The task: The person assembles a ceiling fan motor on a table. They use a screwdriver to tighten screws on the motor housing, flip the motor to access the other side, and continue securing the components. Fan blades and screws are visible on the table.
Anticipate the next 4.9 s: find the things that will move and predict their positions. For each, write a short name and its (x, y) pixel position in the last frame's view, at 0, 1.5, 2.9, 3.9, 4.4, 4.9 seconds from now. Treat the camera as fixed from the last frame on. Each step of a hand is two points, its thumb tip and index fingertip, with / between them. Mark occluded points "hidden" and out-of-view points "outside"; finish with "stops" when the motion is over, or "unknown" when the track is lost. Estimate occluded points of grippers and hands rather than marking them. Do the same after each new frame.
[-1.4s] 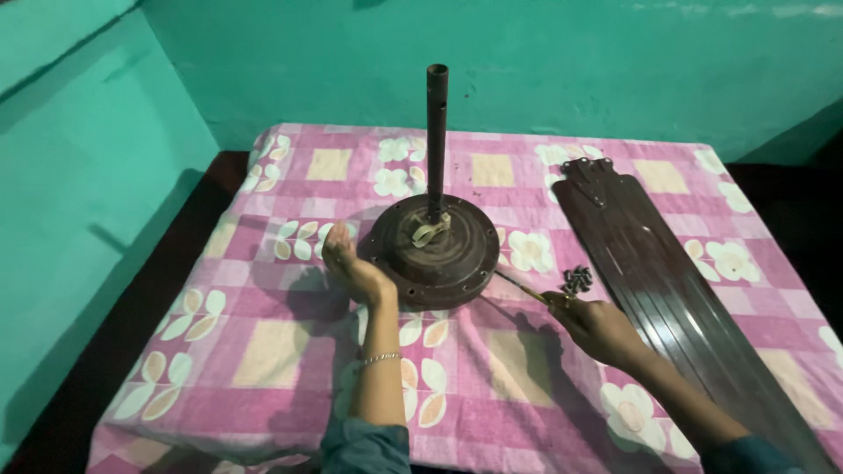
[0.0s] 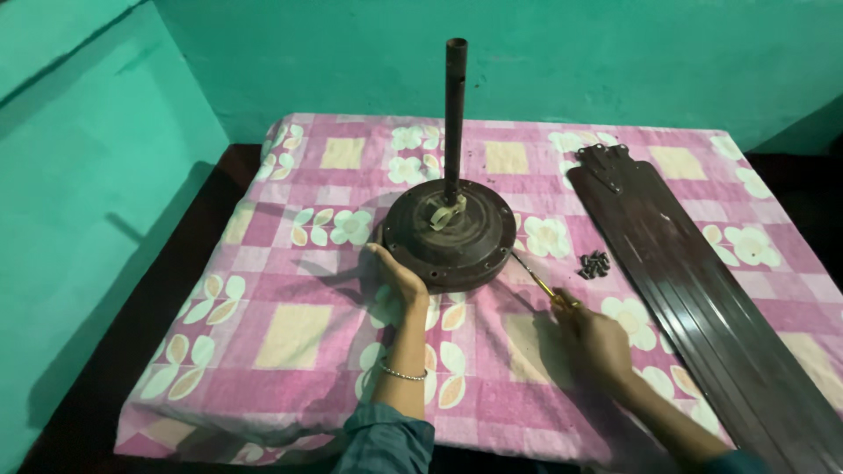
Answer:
dark brown fan motor top half with stator and downrod: (449, 226) (453, 218) (435, 193) (439, 206) (449, 169) (445, 170)
yellow-handled screwdriver: (556, 298) (566, 263) stops
left hand: (371, 247)/(384, 224) (391, 224)/(385, 212) (456, 145)/(458, 137) (365, 168)/(390, 161) (375, 154)/(389, 161) (370, 155)/(386, 157)
right hand: (560, 309)/(564, 301) (445, 171)/(437, 159) (458, 163)/(448, 160) (477, 150)/(451, 154) (508, 151)/(499, 134) (502, 157)/(496, 141)

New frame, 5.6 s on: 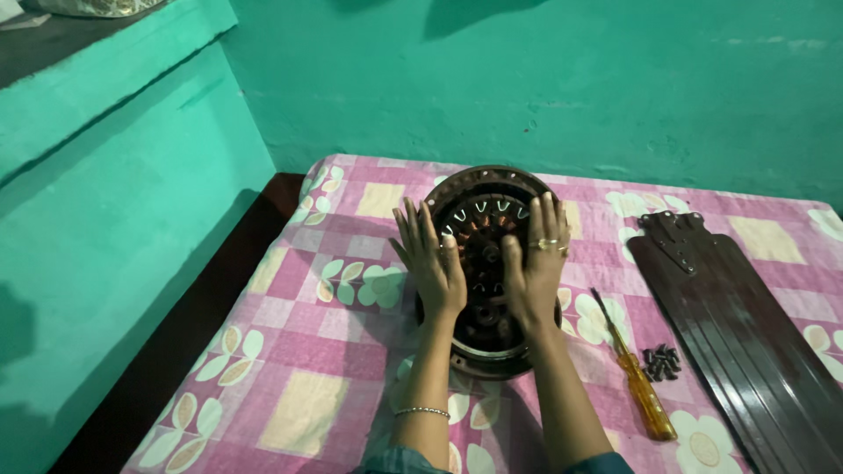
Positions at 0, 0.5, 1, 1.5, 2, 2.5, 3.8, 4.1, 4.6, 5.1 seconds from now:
yellow-handled screwdriver: (635, 371) (635, 371) (624, 357) (639, 312) (575, 302) (590, 297) (590, 325) (552, 285) (494, 260) (498, 315)
left hand: (448, 238)/(420, 203) (473, 243)/(423, 207) (525, 324)/(483, 276) (508, 308)/(440, 270) (491, 304)/(436, 270) (416, 258)/(407, 234) (416, 261)/(413, 237) (423, 254)/(411, 238) (426, 254)/(412, 238) (419, 260)/(411, 240)
right hand: (510, 237)/(538, 198) (515, 245)/(545, 203) (617, 358)/(633, 344) (629, 328)/(644, 296) (574, 324)/(574, 287) (600, 322)/(592, 296) (607, 359)/(596, 330) (560, 301)/(550, 274) (508, 280)/(505, 274) (512, 344)/(516, 341)

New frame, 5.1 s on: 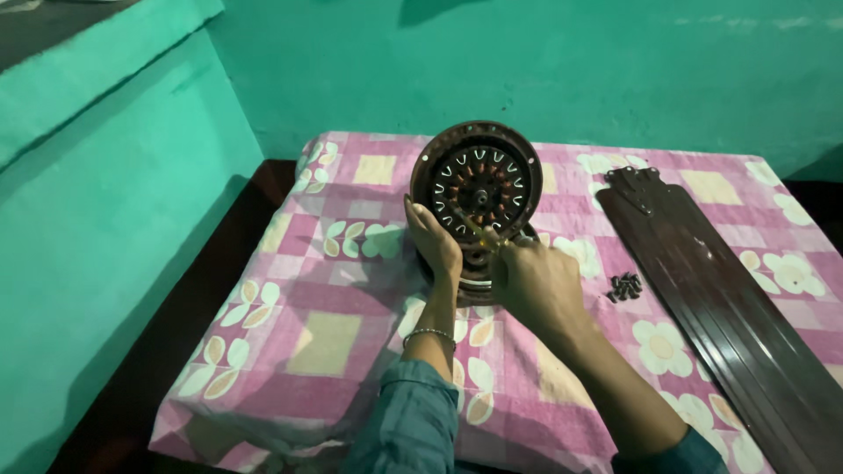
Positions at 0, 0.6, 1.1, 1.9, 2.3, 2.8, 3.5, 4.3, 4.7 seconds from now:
yellow-handled screwdriver: (487, 237) (513, 242) (499, 271) (519, 274) (505, 267) (495, 264) (533, 270) (523, 257) (544, 258)
right hand: (500, 260)/(503, 260) (518, 255)/(517, 248) (506, 282)/(501, 272) (528, 293)/(528, 293) (507, 276)/(503, 261) (498, 271)/(497, 250) (539, 282)/(531, 262) (516, 262)/(535, 255) (549, 267)/(562, 257)

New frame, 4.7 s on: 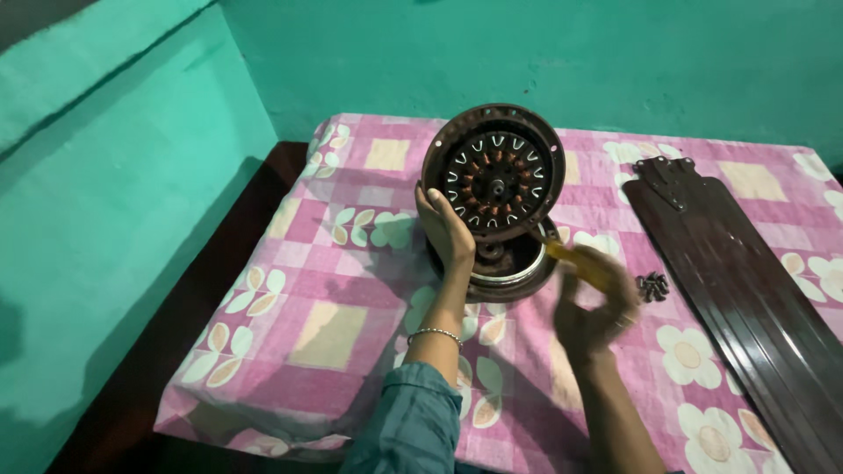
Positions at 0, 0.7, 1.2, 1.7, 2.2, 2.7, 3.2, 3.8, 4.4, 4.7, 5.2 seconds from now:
yellow-handled screwdriver: (564, 254) (538, 228) (543, 225) (542, 224) (534, 225) (555, 219) (532, 203) (539, 223) (517, 197) (526, 224) (508, 232)
right hand: (568, 264)/(584, 254) (542, 248)/(566, 249) (554, 240)/(565, 228) (549, 242)/(565, 219) (534, 257)/(543, 228) (566, 243)/(561, 222) (537, 223)/(535, 209) (545, 246)/(555, 232) (522, 209)/(524, 196) (541, 246)/(533, 224) (516, 249)/(509, 230)

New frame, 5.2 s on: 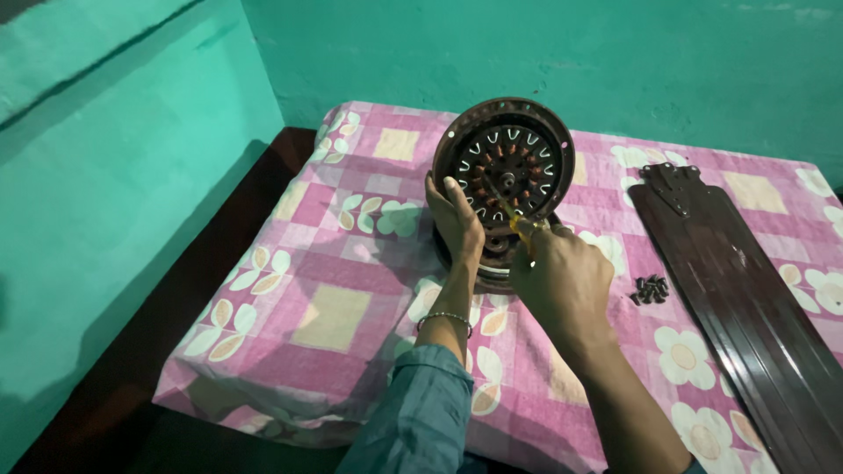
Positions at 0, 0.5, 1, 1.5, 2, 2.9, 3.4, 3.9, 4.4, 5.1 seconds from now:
yellow-handled screwdriver: (520, 225) (509, 208) (532, 214) (524, 240) (539, 248) (533, 251) (539, 246) (566, 237) (559, 250) (524, 227)
right hand: (527, 243)/(521, 224) (518, 230)/(515, 208) (543, 236)/(536, 213) (528, 255)/(522, 231) (546, 269)/(539, 243) (541, 275)/(535, 251) (548, 268)/(541, 248) (570, 256)/(571, 229) (565, 272)/(561, 246) (530, 261)/(531, 256)

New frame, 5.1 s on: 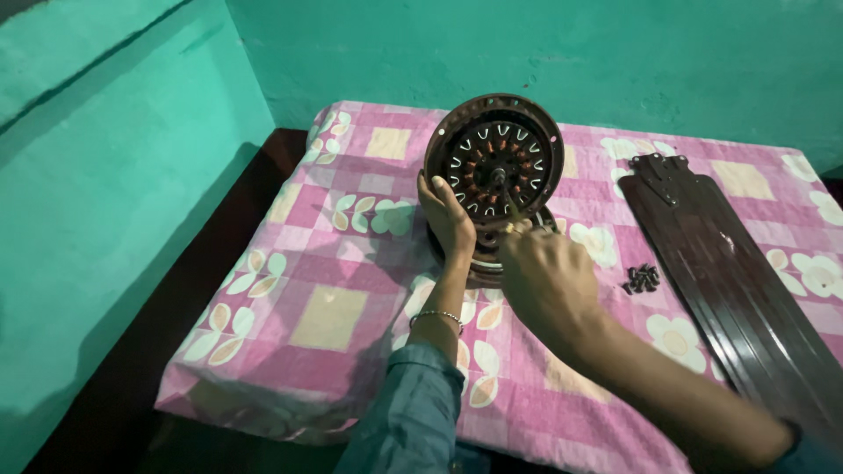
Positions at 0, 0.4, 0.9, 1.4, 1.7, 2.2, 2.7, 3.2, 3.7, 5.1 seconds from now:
yellow-handled screwdriver: (518, 219) (518, 229) (516, 236) (630, 250) (616, 230) (591, 243) stops
right hand: (524, 253)/(525, 248) (528, 256)/(530, 240) (522, 263)/(529, 238) (633, 265)/(631, 263) (605, 248)/(617, 232) (499, 205)/(470, 140) (471, 186)/(475, 123) (483, 206)/(465, 141) (492, 210)/(468, 143) (488, 200)/(474, 130)

